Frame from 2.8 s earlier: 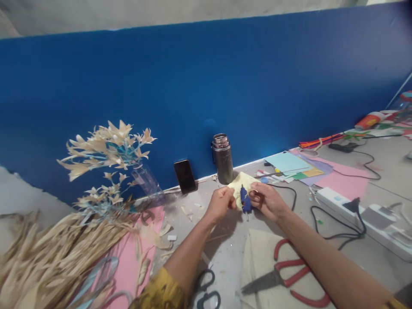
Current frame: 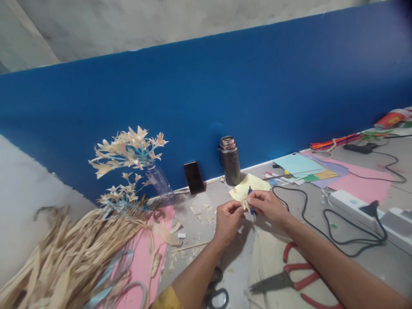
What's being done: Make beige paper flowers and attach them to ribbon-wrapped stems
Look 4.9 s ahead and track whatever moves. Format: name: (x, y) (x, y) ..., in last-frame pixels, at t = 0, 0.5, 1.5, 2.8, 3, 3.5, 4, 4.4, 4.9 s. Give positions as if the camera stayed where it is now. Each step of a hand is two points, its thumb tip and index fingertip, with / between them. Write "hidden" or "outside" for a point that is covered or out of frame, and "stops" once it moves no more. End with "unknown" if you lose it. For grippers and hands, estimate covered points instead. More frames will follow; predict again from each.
blue hot glue gun: (252, 204) (252, 204) (252, 204) (252, 204) (252, 204) (252, 204) (252, 204) (256, 203) (262, 195)
small beige paper flower: (246, 203) (248, 204) (253, 221) (248, 234) (251, 237) (243, 243) stops
beige paper petal: hidden hidden hidden (206, 202) (214, 200) (235, 205) (239, 203) (233, 192) (234, 193)
left hand: (245, 208)/(247, 209) (247, 212)/(245, 200) (190, 224)/(183, 224) (205, 198)/(204, 204) (212, 196)/(211, 203) (235, 197)/(234, 208) (237, 197)/(233, 202) (236, 186)/(232, 191) (234, 189)/(231, 193)
right hand: (246, 199)/(253, 208) (249, 196)/(255, 205) (244, 208)/(251, 215) (243, 221)/(248, 226) (249, 228)/(249, 230) (241, 206)/(241, 211) (245, 204)/(246, 209) (267, 211)/(261, 204) (267, 199)/(264, 195)

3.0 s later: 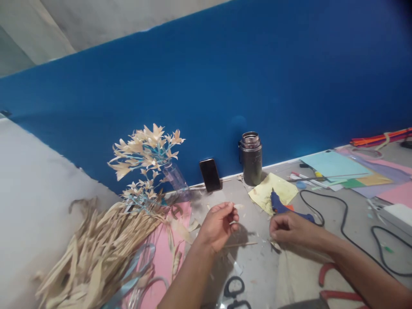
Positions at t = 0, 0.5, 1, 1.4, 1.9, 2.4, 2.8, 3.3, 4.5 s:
blue hot glue gun: (281, 205) (281, 205) (281, 205) (280, 208) (289, 200) (289, 190) (284, 191) stops
small beige paper flower: (275, 245) (266, 251) stops
beige paper petal: (238, 207) (262, 215) (266, 212) (255, 195) (255, 195) (254, 185) stops
left hand: (235, 203)/(233, 209) (263, 207)/(260, 218) (265, 207)/(259, 211) (259, 189)/(253, 194) (255, 191)/(251, 195) (255, 186)/(249, 191) stops
right hand: (275, 239)/(275, 241) (269, 218)/(267, 221) (274, 215)/(273, 219) (295, 220)/(288, 211) (297, 207)/(292, 202) (289, 194)/(286, 205) (287, 196)/(288, 209) (286, 195)/(288, 208) (285, 197)/(284, 207)

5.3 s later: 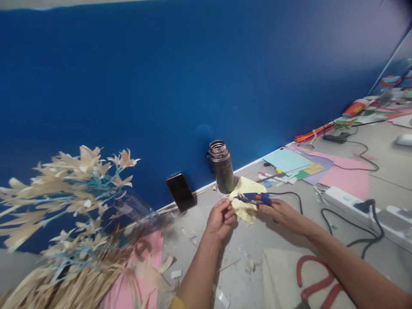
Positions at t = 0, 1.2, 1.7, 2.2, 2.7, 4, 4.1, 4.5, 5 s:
blue hot glue gun: (259, 200) (263, 211) stops
small beige paper flower: (250, 265) (250, 265) (250, 265) (254, 265) (234, 226) (240, 234) (242, 235) (244, 235) (246, 237)
beige paper petal: (232, 198) (254, 216) (259, 221) (261, 210) (259, 205) (248, 220) (247, 223) (242, 226) hidden
left hand: (231, 201)/(227, 204) (256, 219)/(252, 220) (264, 226)/(259, 229) (248, 257)/(259, 263) (243, 233)/(234, 231) (241, 234)/(238, 233) (242, 235)/(237, 230) (242, 234)/(238, 225) (242, 235)/(239, 231)
right hand: (259, 205)/(258, 213) (261, 213)/(256, 215) (263, 223)/(263, 227) (263, 210)/(264, 215) (260, 205)/(262, 208) (251, 217)/(252, 220) (249, 219)/(251, 222) (246, 224)/(249, 229) (244, 228)/(247, 233)

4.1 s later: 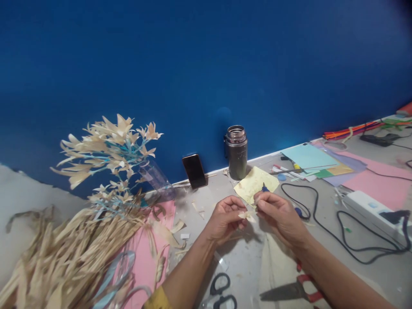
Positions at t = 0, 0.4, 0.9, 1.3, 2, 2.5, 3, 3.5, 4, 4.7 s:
right hand: (258, 201)/(258, 205) (254, 205)/(255, 210) (251, 208)/(253, 213) (252, 207)/(249, 210) (249, 207)/(251, 213) (249, 206)/(252, 212) (248, 206)/(250, 214) (247, 207)/(250, 215) (247, 206)/(251, 214) (246, 206)/(247, 208)

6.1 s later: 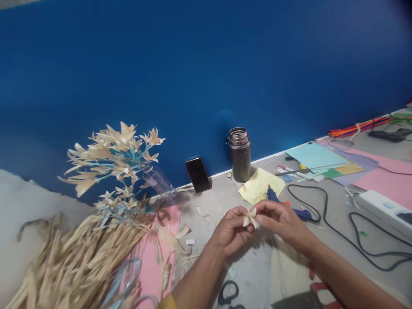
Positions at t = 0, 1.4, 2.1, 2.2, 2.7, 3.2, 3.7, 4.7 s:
left hand: (251, 221)/(247, 217) (250, 218)/(246, 213) (252, 220)/(248, 218) (251, 220)/(247, 218) (250, 220)/(249, 219) (251, 215)/(249, 213) (250, 213)/(246, 214) (247, 213)/(251, 215)

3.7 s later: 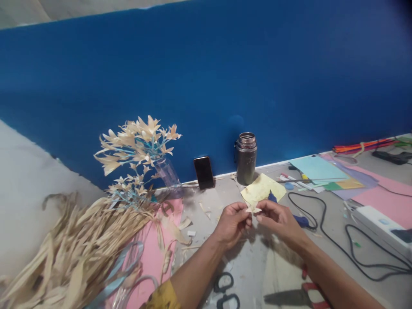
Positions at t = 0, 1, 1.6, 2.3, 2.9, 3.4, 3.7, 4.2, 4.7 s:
blue hot glue gun: (278, 204) (278, 204) (278, 204) (278, 210) (307, 195) (294, 208) (290, 208) (292, 207) (286, 209)
small beige paper flower: (253, 209) (253, 210) (254, 210) (250, 200) (256, 201) (260, 206) (260, 207) (261, 206) (261, 203)
left hand: (251, 210)/(248, 212) (248, 211)/(252, 213) (248, 211)/(253, 215) (250, 202)/(253, 204) (251, 199)/(253, 201) (254, 203)/(258, 205) (255, 203)/(259, 206) (256, 204)/(260, 208) (255, 202)/(259, 204)
right hand: (255, 214)/(255, 213) (256, 206)/(258, 219) (257, 204)/(259, 218) (291, 220)/(280, 209) (310, 201)/(296, 204) (296, 214)/(290, 223) (293, 215)/(290, 225) (293, 214)/(292, 224) (289, 215)/(283, 210)

